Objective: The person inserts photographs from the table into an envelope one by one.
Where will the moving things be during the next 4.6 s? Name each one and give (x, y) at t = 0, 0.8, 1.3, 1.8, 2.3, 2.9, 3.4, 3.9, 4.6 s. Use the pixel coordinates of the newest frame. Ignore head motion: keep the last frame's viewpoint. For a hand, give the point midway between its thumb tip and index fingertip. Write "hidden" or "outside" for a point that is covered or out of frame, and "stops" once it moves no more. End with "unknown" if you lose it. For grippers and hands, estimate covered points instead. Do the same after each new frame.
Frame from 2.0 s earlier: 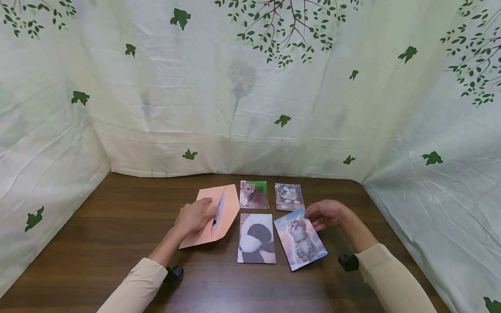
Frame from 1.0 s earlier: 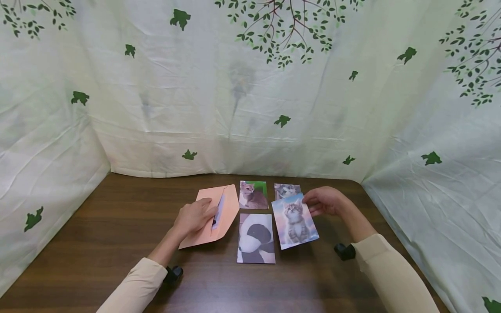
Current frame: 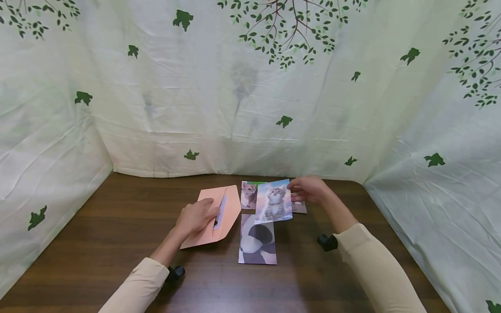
kitten photo with pastel blue and pink background: (274, 202) (255, 201) (244, 205) (236, 208) (232, 209) (229, 209) (226, 211) (223, 212) (221, 214)
right hand: (281, 186) (264, 185) (252, 191) (245, 193) (239, 194) (234, 193) (230, 196) (225, 198) (221, 200)

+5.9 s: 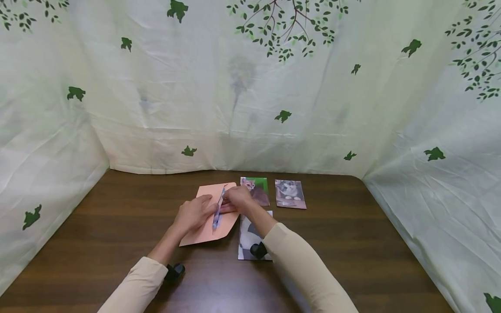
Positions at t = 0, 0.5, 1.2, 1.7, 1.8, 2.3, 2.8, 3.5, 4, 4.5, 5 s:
right hand: (215, 196) (215, 196) (221, 192) (234, 186) (237, 185) (251, 181) (266, 177) (290, 175) (301, 180) (306, 186) (304, 189)

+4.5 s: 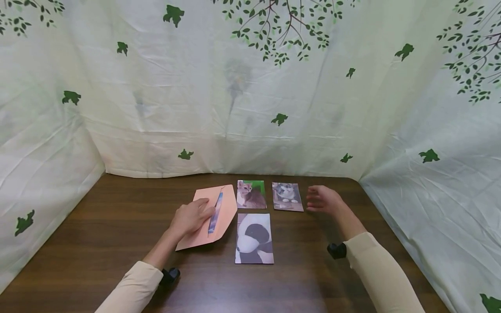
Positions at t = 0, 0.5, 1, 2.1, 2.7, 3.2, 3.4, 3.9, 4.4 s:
right hand: (303, 189) (301, 191) (299, 192) (297, 188) (293, 184) stops

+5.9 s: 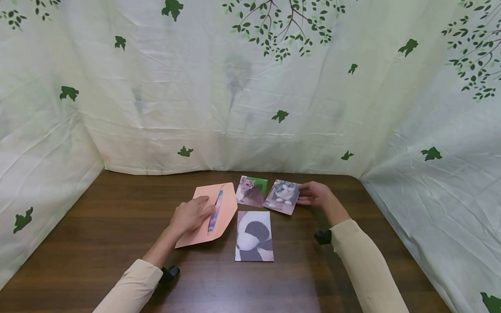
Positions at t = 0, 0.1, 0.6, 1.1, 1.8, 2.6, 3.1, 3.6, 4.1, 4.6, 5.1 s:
gray and white cat photo: (282, 197) (283, 196) (287, 191) (287, 188) (271, 190) (250, 198) (237, 204) (231, 207) (230, 206) (226, 206) (223, 207)
right hand: (292, 187) (292, 186) (298, 182) (297, 177) (279, 178) (257, 184) (245, 188) (240, 190) (239, 189) (232, 190) (227, 192)

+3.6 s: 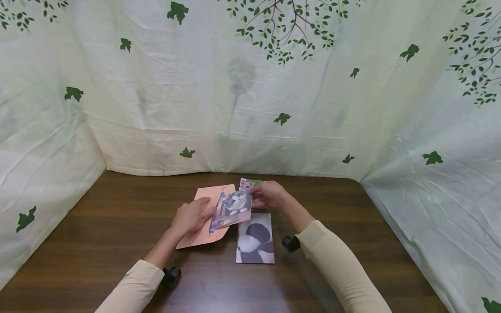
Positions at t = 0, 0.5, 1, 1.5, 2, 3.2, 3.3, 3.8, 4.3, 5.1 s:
gray and white cat photo: (233, 209) (231, 208) (227, 207) (224, 208) (223, 209) (219, 211) stops
right hand: (242, 191) (240, 191) (233, 191) (228, 193) (225, 195) (217, 199) (216, 200) (215, 200) (214, 200) (218, 197)

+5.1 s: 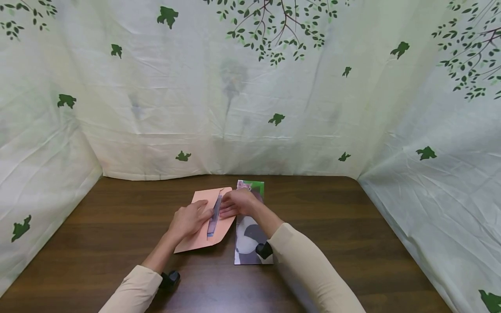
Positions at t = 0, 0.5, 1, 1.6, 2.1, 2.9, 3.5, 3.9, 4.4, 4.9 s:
photo of gray and white stones: (251, 240) (251, 240) (251, 240) (251, 240) (251, 240) (251, 240) (251, 240) (254, 238) (257, 233) (267, 224)
right hand: (214, 199) (228, 190) (244, 188) (259, 193) (265, 204) (262, 214) (259, 217) (260, 215) (263, 209) (271, 199)

